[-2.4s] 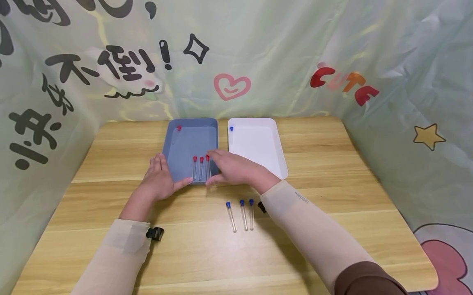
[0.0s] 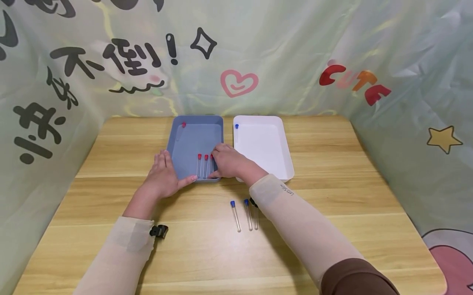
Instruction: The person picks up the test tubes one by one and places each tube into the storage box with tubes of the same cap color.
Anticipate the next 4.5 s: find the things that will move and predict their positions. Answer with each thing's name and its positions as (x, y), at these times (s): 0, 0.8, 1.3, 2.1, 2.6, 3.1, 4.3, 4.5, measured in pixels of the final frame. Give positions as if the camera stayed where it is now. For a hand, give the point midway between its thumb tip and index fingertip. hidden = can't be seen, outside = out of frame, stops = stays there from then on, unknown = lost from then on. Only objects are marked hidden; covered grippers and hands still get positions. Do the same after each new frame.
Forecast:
right hand: (214, 166) (215, 166) (214, 166) (213, 165) (217, 163) (226, 161) (277, 157) (280, 158)

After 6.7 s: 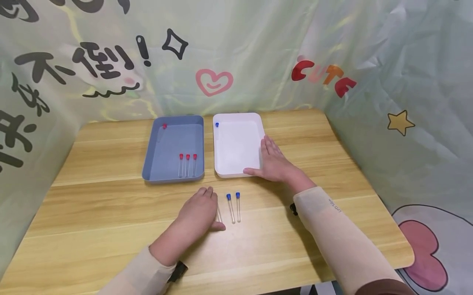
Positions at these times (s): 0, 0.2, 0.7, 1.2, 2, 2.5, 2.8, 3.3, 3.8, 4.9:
clear test tube with blue cap: (219, 211) (218, 210) (219, 205) (214, 191) (216, 168) (220, 159) (223, 157) (228, 155) (231, 154) (231, 158)
left hand: (223, 213) (223, 211) (223, 206) (219, 191) (222, 167) (225, 160) (228, 158) (233, 156) stops

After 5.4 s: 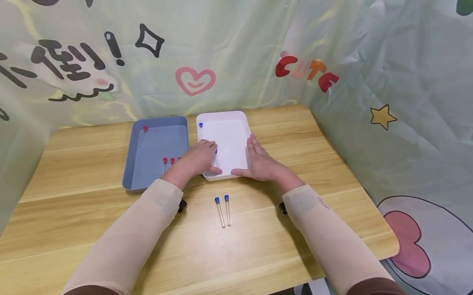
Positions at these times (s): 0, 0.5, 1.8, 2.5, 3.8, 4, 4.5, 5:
left hand: (223, 158) (223, 158) (214, 175) (221, 201) (226, 215) stops

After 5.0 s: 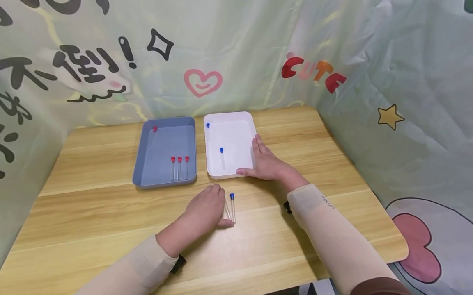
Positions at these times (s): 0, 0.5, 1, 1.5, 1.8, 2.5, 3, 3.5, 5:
clear test tube with blue cap: (227, 208) (225, 208) (225, 205) (224, 195) (220, 179) (227, 159) (229, 156) stops
left hand: (231, 211) (229, 209) (229, 207) (228, 194) (226, 179) (231, 159) (233, 156) stops

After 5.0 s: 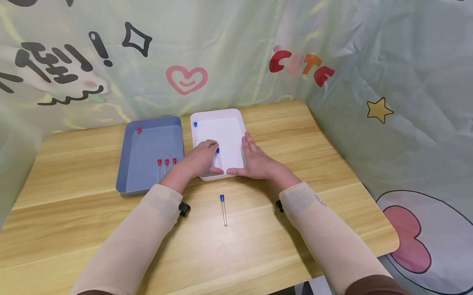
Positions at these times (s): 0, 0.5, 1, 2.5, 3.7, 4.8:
clear test tube with blue cap: (224, 210) (224, 210) (224, 210) (224, 210) (223, 209) (208, 182)
left hand: (224, 158) (222, 154) (217, 159) (228, 208) (228, 211) (214, 181)

